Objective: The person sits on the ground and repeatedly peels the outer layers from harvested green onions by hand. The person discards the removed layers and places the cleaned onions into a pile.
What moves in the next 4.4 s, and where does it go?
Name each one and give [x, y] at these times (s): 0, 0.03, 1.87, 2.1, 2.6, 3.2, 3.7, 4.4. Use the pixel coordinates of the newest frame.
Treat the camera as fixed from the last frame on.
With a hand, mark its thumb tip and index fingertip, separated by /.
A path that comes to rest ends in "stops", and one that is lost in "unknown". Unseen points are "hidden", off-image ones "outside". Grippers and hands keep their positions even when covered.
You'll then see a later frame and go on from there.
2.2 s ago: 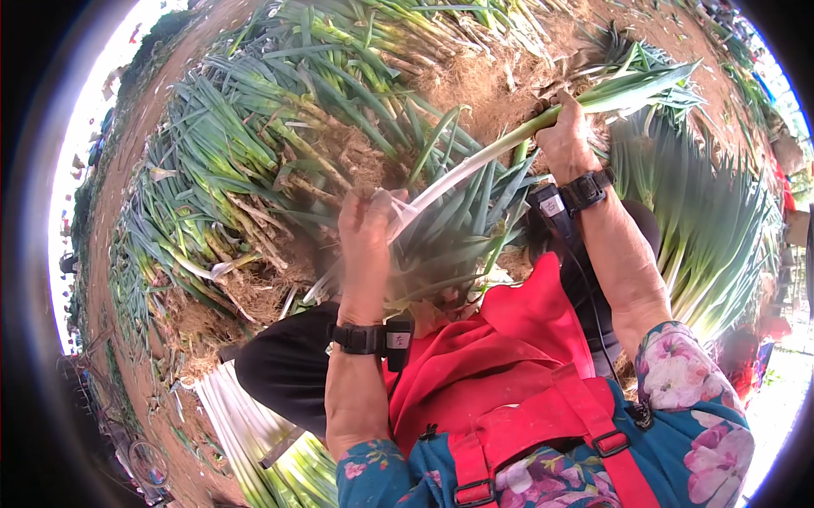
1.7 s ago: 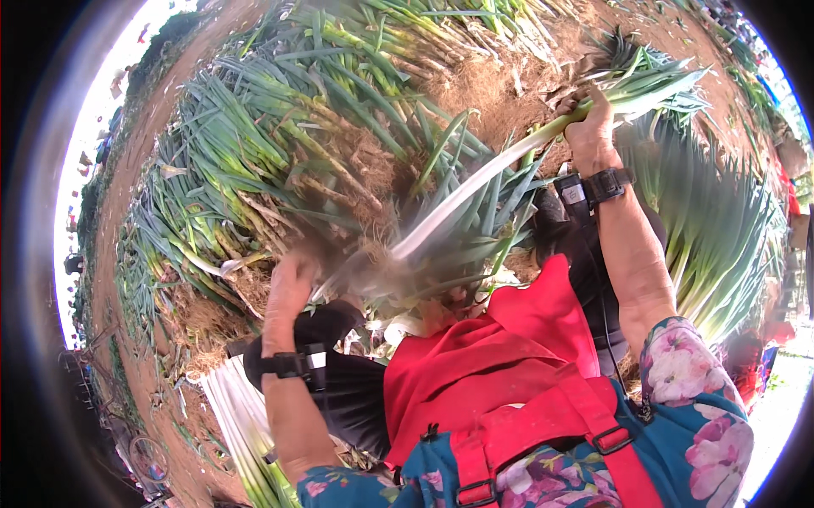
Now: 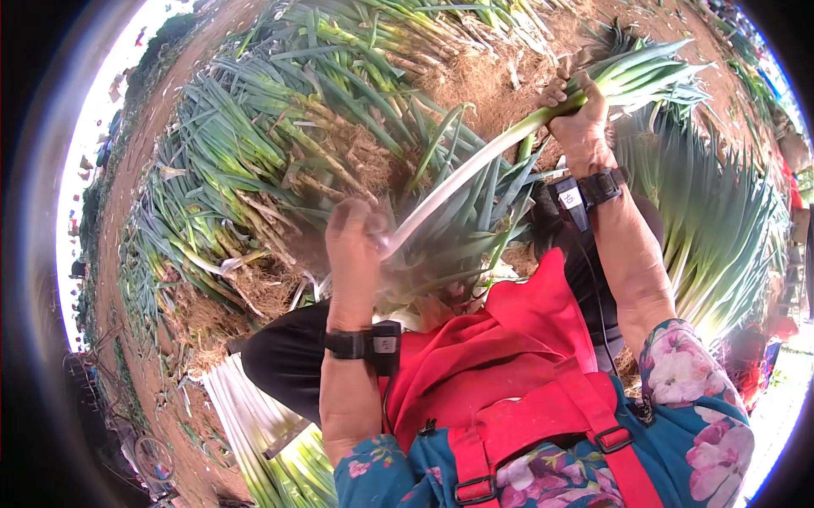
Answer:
long thick green onion: [298, 135] [298, 135] [298, 135] [298, 135] [284, 137] [287, 174] [307, 161] [374, 89]
left hand: [366, 207]/[365, 204] [355, 210]/[354, 205] [371, 253]/[368, 249] [396, 268]/[388, 257] [384, 274]/[377, 262] [340, 198]/[357, 204] [351, 157]/[361, 145] [351, 104]/[367, 92]
right hand: [579, 73]/[564, 74] [579, 72]/[564, 74] [402, 124]/[399, 130] [360, 163]/[364, 165] [341, 173]/[352, 179] [413, 235]/[419, 235] [535, 293]/[520, 295] [492, 246]/[479, 236]

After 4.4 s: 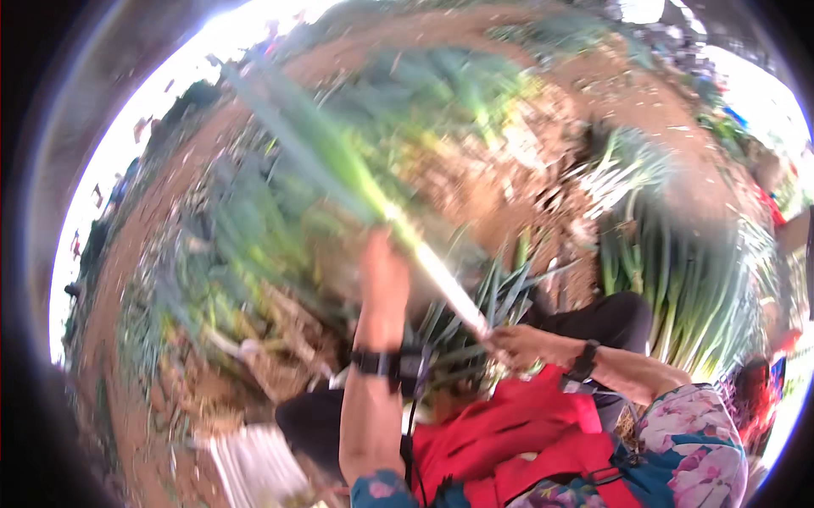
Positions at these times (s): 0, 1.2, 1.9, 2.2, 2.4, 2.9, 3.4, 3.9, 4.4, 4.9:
long thick green onion: [397, 222] [489, 232] [487, 246] [488, 247] [511, 238] [568, 214] [522, 227] [532, 226] [537, 232] [573, 234]
left hand: [377, 232]/[386, 222] [472, 272]/[473, 252] [489, 296]/[494, 297] [485, 329]/[487, 332] [479, 349]/[477, 358] [387, 398]/[374, 393] [498, 272]/[492, 253] [447, 269]/[446, 268] [433, 331]/[425, 325] [331, 373]/[325, 365]
right hand: [489, 344]/[478, 337] [472, 229]/[461, 224] [476, 224]/[459, 227] [489, 217]/[468, 220] [512, 194]/[492, 196] [594, 160]/[578, 152] [524, 183]/[520, 186] [536, 176]/[537, 180] [550, 174]/[549, 178] [595, 178]/[592, 180]

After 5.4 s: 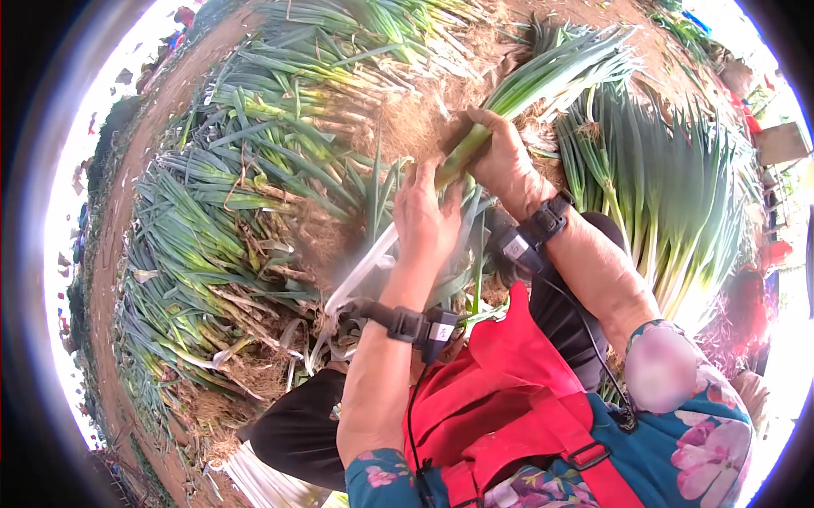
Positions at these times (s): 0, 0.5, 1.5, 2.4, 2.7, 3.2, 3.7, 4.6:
long thick green onion: [458, 160] [450, 163] [445, 165] [452, 190] [454, 201] [487, 196] [463, 157] [474, 173]
left hand: [457, 187]/[441, 158] [448, 183]/[437, 175] [436, 178]/[428, 175] [429, 191]/[437, 186] [434, 208]/[442, 206] [387, 222]/[392, 218] [386, 235]/[360, 209] [465, 238]/[473, 226]
right hand: [473, 111]/[464, 116] [435, 139]/[431, 136] [446, 129]/[432, 133] [445, 127]/[405, 154] [447, 136]/[417, 181] [535, 89]/[497, 145] [474, 87]/[463, 103] [467, 115]/[469, 126]

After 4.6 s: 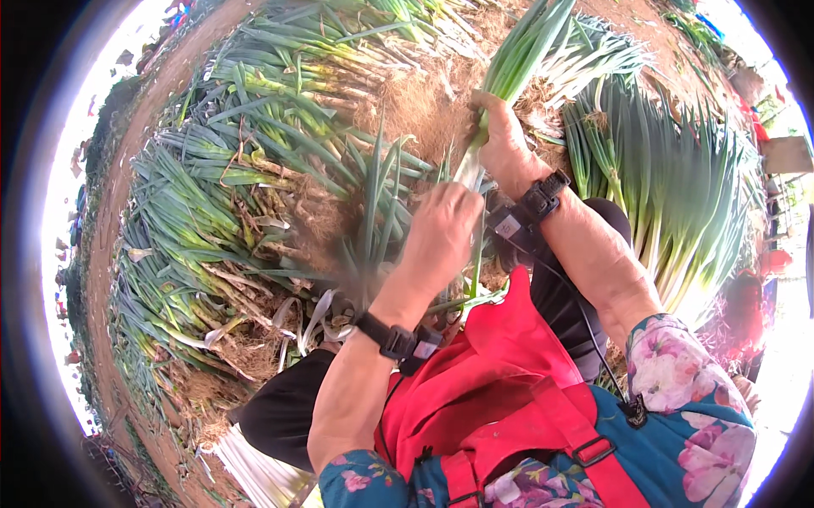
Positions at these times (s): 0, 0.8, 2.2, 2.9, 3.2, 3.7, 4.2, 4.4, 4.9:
long thick green onion: [476, 152] [483, 127] [462, 142] [430, 140] [442, 147] [446, 134] [443, 139] [438, 137] [436, 139]
left hand: [464, 220]/[473, 207] [416, 262]/[408, 236] [367, 238]/[343, 218] [390, 186]/[390, 175] [376, 180]/[376, 177] [364, 227]/[356, 213] [413, 212]/[408, 210] [417, 216]/[410, 211] [413, 210]/[405, 208]
right hand: [470, 94]/[471, 105] [508, 67]/[500, 73] [483, 89]/[483, 95] [452, 87]/[439, 101] [463, 84]/[458, 100] [478, 83]/[480, 72] [455, 82]/[447, 89] [446, 82]/[440, 88] [444, 77]/[433, 86]

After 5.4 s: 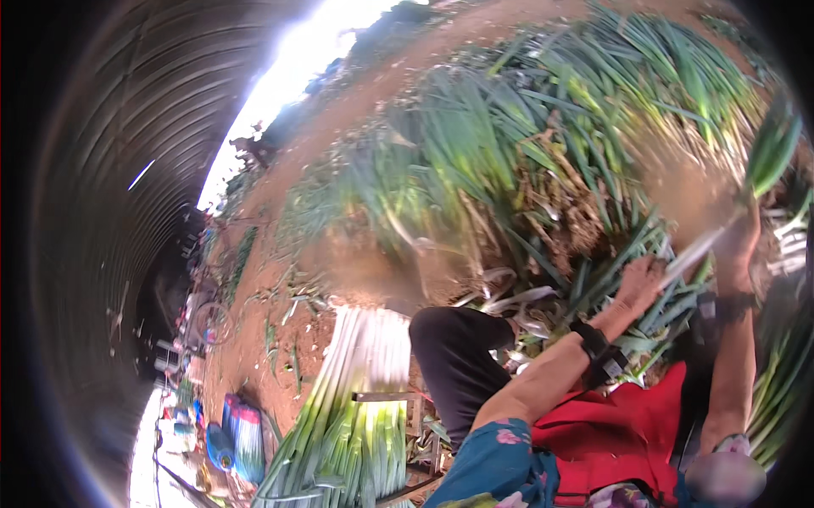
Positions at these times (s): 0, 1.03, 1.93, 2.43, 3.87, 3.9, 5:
long thick green onion: [715, 236] [743, 239] [721, 253] [720, 231] [724, 251] [724, 251] [758, 260]
left hand: [659, 261]/[659, 269] [579, 270]/[576, 251] [663, 309]/[664, 305] [655, 287]/[651, 279] [597, 305]/[604, 285] [596, 304]/[603, 284] [553, 315]/[563, 285]
right hand: [748, 190]/[730, 189] [783, 198]/[764, 196] [751, 208]/[741, 214] [748, 189]/[733, 188] [764, 208]/[753, 213] [765, 209]/[754, 213] [806, 234]/[795, 229]

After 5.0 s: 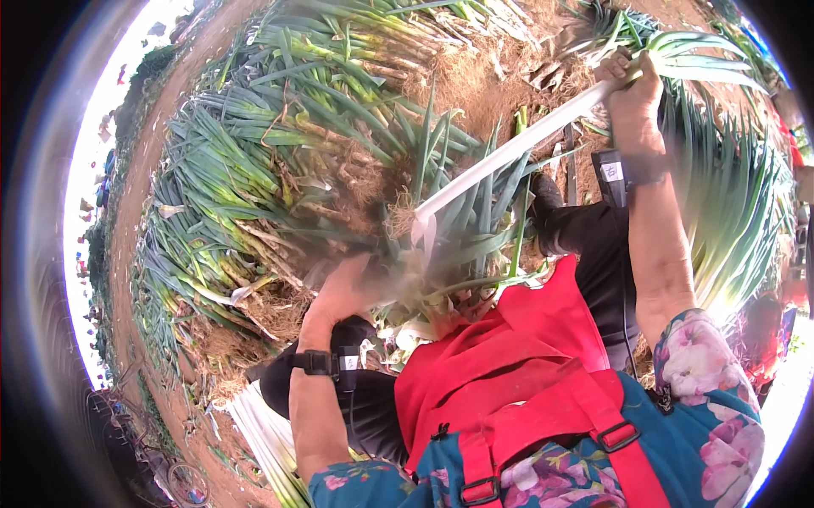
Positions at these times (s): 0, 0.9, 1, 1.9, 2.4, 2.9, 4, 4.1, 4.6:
long thick green onion: [582, 102] [557, 113] [554, 114] [662, 17] hidden hidden hidden hidden hidden
green onion with brown outer skin: hidden hidden hidden hidden [310, 122] [301, 140] [286, 161] [275, 168] [334, 212]
left hand: [377, 288]/[368, 251] [357, 314]/[355, 296] [384, 320]/[381, 301] [440, 314]/[440, 309] [376, 281]/[382, 264] [408, 300]/[402, 279] [348, 244]/[345, 238] [334, 228]/[331, 222] [336, 160]/[356, 158]
right hand: [642, 51]/[623, 51] [606, 68]/[588, 70] [597, 71]/[581, 75] [675, 20]/[676, 22] [451, 102]/[451, 107] [352, 137]/[354, 135] [387, 210]/[386, 225] [392, 216]/[389, 233] [467, 302]/[470, 306]

